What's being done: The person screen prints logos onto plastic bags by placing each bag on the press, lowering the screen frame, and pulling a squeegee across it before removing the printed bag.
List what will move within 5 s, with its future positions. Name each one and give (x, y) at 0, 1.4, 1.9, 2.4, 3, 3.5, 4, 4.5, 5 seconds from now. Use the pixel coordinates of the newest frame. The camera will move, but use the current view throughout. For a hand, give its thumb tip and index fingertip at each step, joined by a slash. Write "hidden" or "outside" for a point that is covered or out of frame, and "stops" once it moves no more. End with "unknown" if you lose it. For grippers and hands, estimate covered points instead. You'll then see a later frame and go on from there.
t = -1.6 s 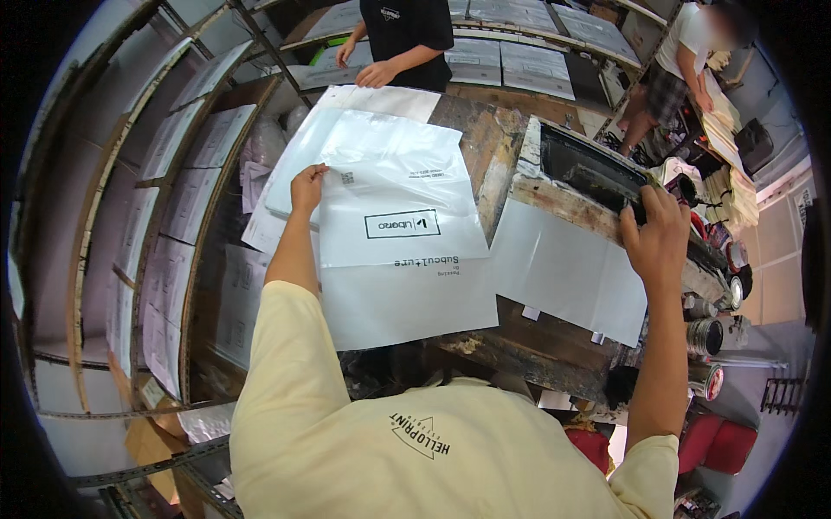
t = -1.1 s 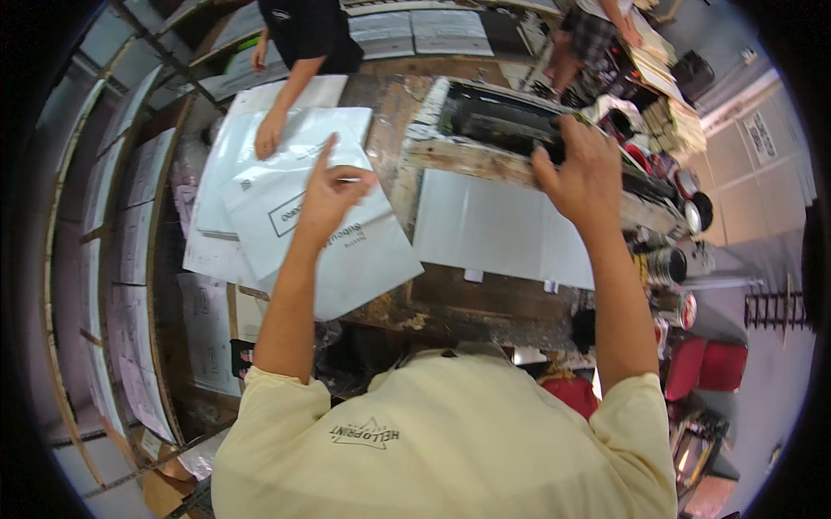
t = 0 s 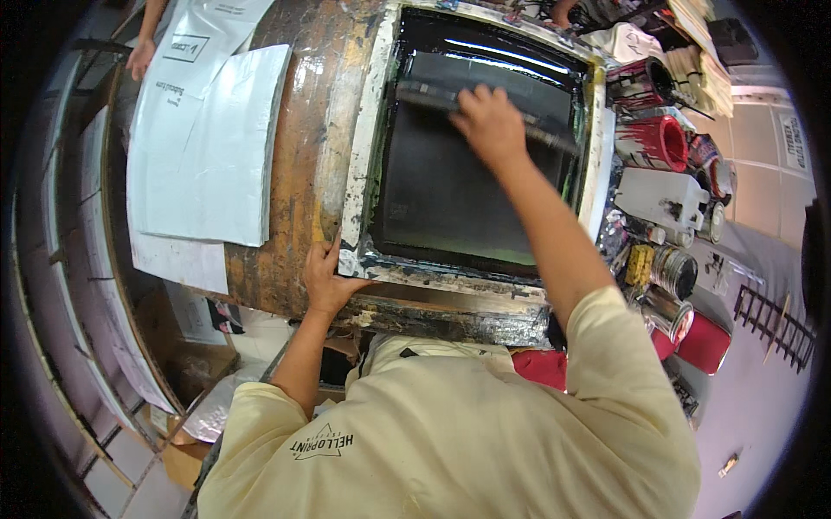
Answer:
wooden screen printing frame: (473, 149) (541, 204) (568, 140) (576, 105) (520, 149) (493, 179) (482, 156) (478, 149) (475, 151)
ink-stained black squeegee: (487, 117) (613, 222) (686, 103) (683, 100) (637, 176) (504, 252) (476, 266) (478, 194) (504, 72)
white plastic bag: (465, 237) (465, 237) (481, 196) (426, 185) (242, 167) (225, 183) stops
left hand: (371, 279)/(343, 237) (404, 258)/(356, 203) (425, 275)/(392, 225) (285, 219)/(274, 190) (146, 177)/(130, 166) (379, 275)/(330, 199) (381, 274)/(347, 217) (377, 283)/(344, 227) (375, 284)/(340, 226)
right hand: (453, 122)/(462, 103) (518, 190)/(572, 164) (620, 43)/(676, 84) (609, 65)/(651, 60) (546, 141)/(603, 117) (464, 246)/(479, 213) (440, 273)/(450, 252) (448, 207)/(448, 174) (467, 73)/(477, 61)

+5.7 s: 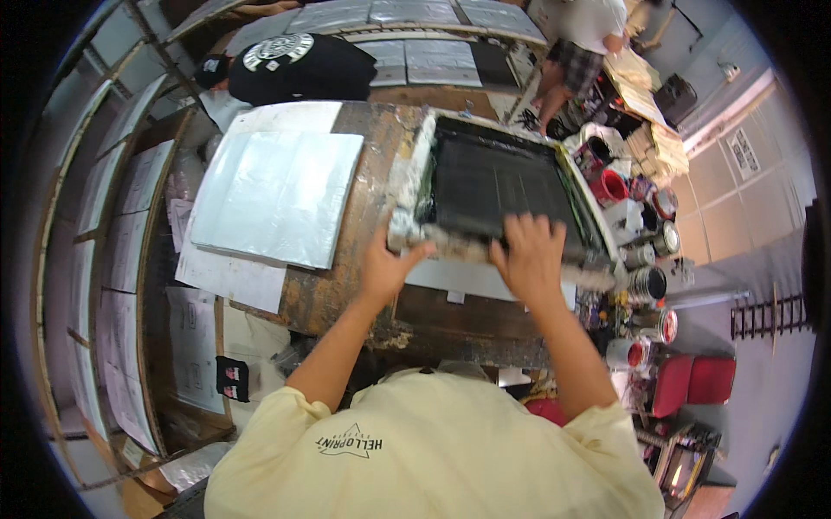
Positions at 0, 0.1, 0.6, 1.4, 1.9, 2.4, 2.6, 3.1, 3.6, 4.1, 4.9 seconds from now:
wooden screen printing frame: (500, 195) (512, 188) (524, 146) (530, 154) (504, 165) (489, 213) (482, 217) (488, 214) (491, 216) (485, 220) (487, 212)
ink-stained black squeegee: (517, 236) (534, 202) (555, 129) (560, 145) (543, 166) (509, 214) (505, 161) (494, 246) (492, 283) (488, 229) (492, 232)
white plastic bag: (467, 278) (467, 278) (467, 278) (469, 229) (329, 231) (331, 207) stops
left hand: (431, 250)/(392, 209) (434, 240)/(393, 197) (446, 317)/(413, 274) (367, 242)/(366, 221) (270, 194)/(249, 172) (419, 308)/(388, 261) (417, 314)/(385, 266) (419, 303)/(389, 257) (419, 299)/(392, 256) (412, 321)/(385, 278) (416, 307)/(387, 263)
right hand: (497, 246)/(510, 226) (510, 211)/(523, 192) (522, 123)/(542, 118) (524, 137)/(544, 132) (513, 167)/(537, 140) (501, 224)/(493, 204) (491, 168)/(487, 153) (473, 254)/(477, 237) (469, 283)/(477, 269) (471, 240)/(471, 219) (471, 236)/(480, 225)

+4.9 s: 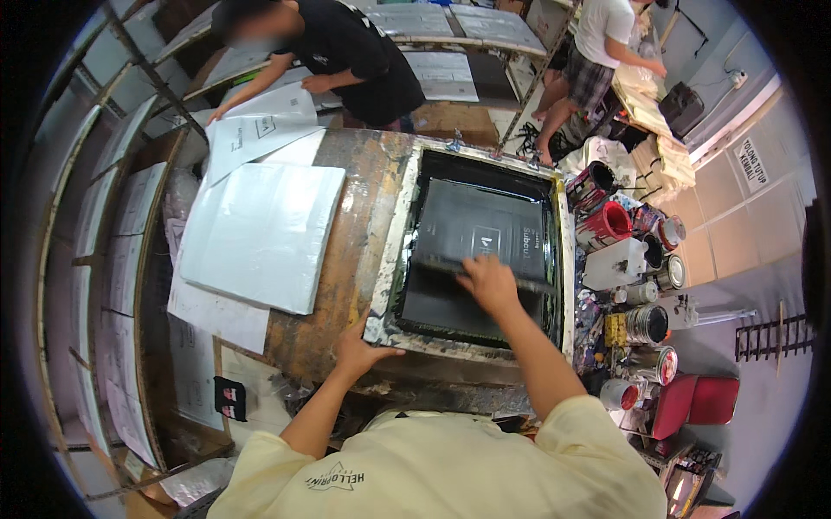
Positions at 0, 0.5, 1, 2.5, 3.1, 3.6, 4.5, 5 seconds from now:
wooden screen printing frame: (478, 253) (487, 238) (501, 191) (490, 195) (487, 245) (482, 259) (484, 249) (500, 232)
ink-stained black squeegee: (483, 275) (516, 268) (545, 182) (538, 180) (506, 287) (473, 330) (486, 330) (534, 246)
white plastic bag: (471, 293) (471, 293) (471, 293) (381, 280) (298, 230) stops
left hand: (400, 353)/(372, 306) (424, 313)/(387, 266) (436, 359)/(400, 316) (273, 265)/(273, 241) (410, 315)/(379, 250) (396, 358)/(376, 315) (403, 347)/(378, 302) (429, 339)/(398, 295)
right hand: (460, 279)/(470, 267) (484, 274)/(503, 259) (502, 177)/(532, 173) (507, 180)/(535, 168) (477, 287)/(496, 262) (447, 339)/(454, 316) (456, 328)/(468, 314) (496, 244)/(516, 229)

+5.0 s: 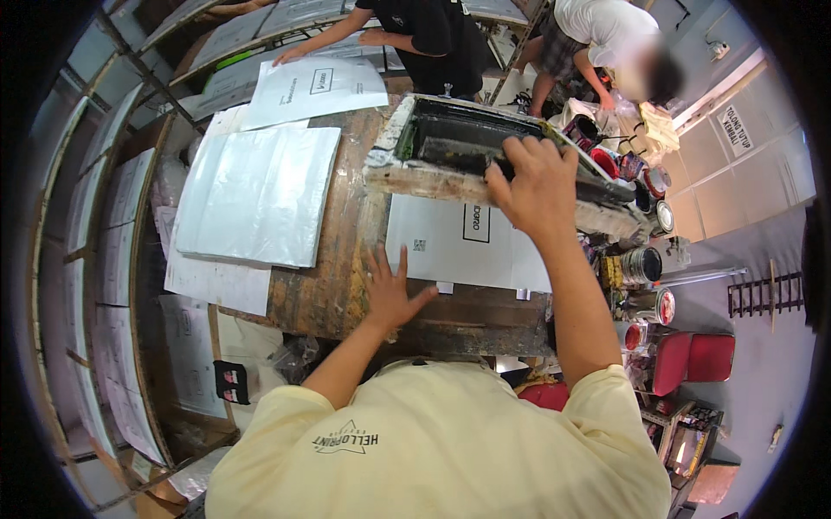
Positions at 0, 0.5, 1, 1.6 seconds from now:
wooden screen printing frame: (493, 156) (497, 115) (507, 127) (522, 167)
ink-stained black squeegee: (526, 166) (534, 97) (543, 121) (540, 169)
white plastic bag: (467, 240) (477, 201) (429, 221) (321, 214)
left hand: (430, 282)/(396, 242) (445, 284)/(416, 252) (332, 243)/(323, 222) (334, 162)/(303, 122)
right hand: (491, 166)/(508, 152) (495, 93)/(520, 92) (499, 114)/(521, 110) (506, 160)/(523, 151)

